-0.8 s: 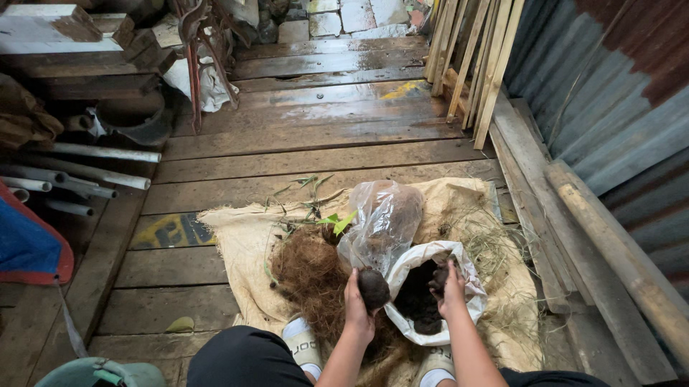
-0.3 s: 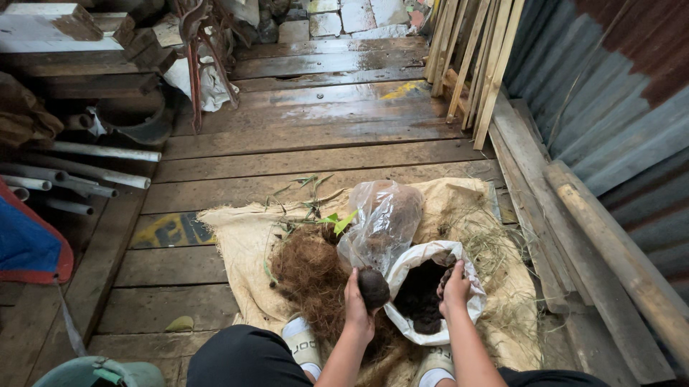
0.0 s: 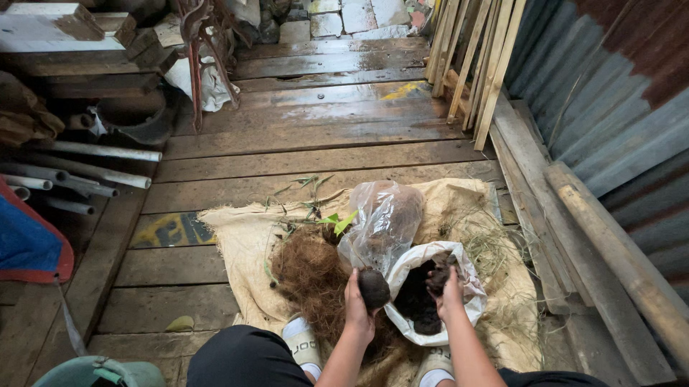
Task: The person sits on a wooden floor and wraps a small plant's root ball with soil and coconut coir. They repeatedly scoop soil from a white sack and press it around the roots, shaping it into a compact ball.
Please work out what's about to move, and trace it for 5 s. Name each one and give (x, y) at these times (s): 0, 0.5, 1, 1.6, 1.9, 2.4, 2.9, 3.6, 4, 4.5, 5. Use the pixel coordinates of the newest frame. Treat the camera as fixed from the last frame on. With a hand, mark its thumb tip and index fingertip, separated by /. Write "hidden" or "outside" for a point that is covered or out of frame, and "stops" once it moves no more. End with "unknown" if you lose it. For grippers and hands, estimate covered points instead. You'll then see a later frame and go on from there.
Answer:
handful of dark soil: (437, 281) (435, 285) (438, 282) (433, 282) (442, 284) (446, 280) (438, 278) (433, 282) (434, 279) (438, 276) (440, 255)
left hand: (353, 272)/(365, 272) (353, 271)/(367, 270) (353, 272)/(363, 271) (352, 271)/(365, 270) (353, 269)/(366, 270) (353, 269)/(367, 269) (342, 267)/(364, 261) (350, 266)/(377, 265) (347, 267)/(368, 267) (365, 280)/(377, 277) (365, 272)/(365, 262)
right hand: (452, 264)/(437, 266) (432, 269)/(438, 266) (441, 259)/(443, 261) (441, 265)/(435, 265) (456, 261)/(444, 274) (463, 258)/(449, 272) (439, 259)/(432, 272) (435, 269)/(433, 269) (434, 267)/(432, 268) (437, 270)/(436, 268) (429, 255)/(437, 246)

